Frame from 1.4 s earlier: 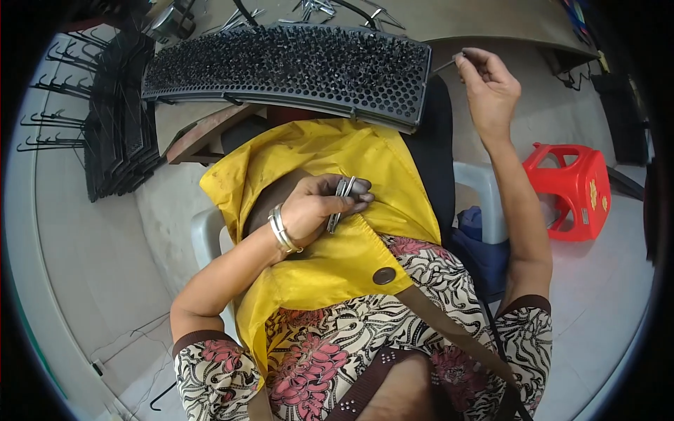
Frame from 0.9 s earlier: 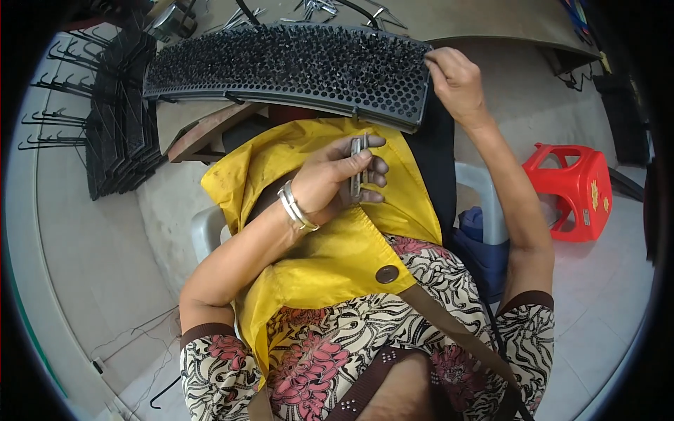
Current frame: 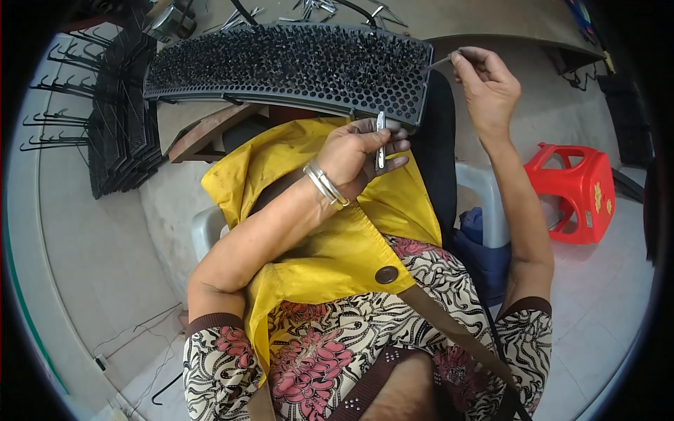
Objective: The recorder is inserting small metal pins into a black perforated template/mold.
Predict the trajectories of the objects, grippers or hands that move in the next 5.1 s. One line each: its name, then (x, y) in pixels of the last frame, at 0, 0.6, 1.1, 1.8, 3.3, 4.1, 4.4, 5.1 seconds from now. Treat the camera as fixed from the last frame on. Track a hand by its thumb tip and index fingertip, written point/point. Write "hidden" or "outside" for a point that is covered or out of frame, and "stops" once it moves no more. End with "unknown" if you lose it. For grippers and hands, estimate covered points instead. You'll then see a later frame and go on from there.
bunch of small metal pins: (380, 142) (390, 135) (393, 141) (374, 151) (392, 154) (391, 143) (392, 137) hidden
small metal pin: (440, 62) (421, 56) hidden hidden hidden hidden hidden hidden
left hand: (386, 131)/(395, 126) (392, 135)/(407, 130) (392, 137)/(406, 132) (375, 143)/(391, 144) (396, 156)/(395, 157) (391, 148)/(399, 140) (392, 148)/(401, 141) (387, 141)/(390, 134)
right hand: (456, 57)/(458, 51) (428, 57)/(428, 52) (423, 61)/(426, 55) (423, 141)/(422, 130) (414, 69)/(420, 62) (442, 53)/(445, 47) (424, 72)/(425, 65) (432, 56)/(439, 50)

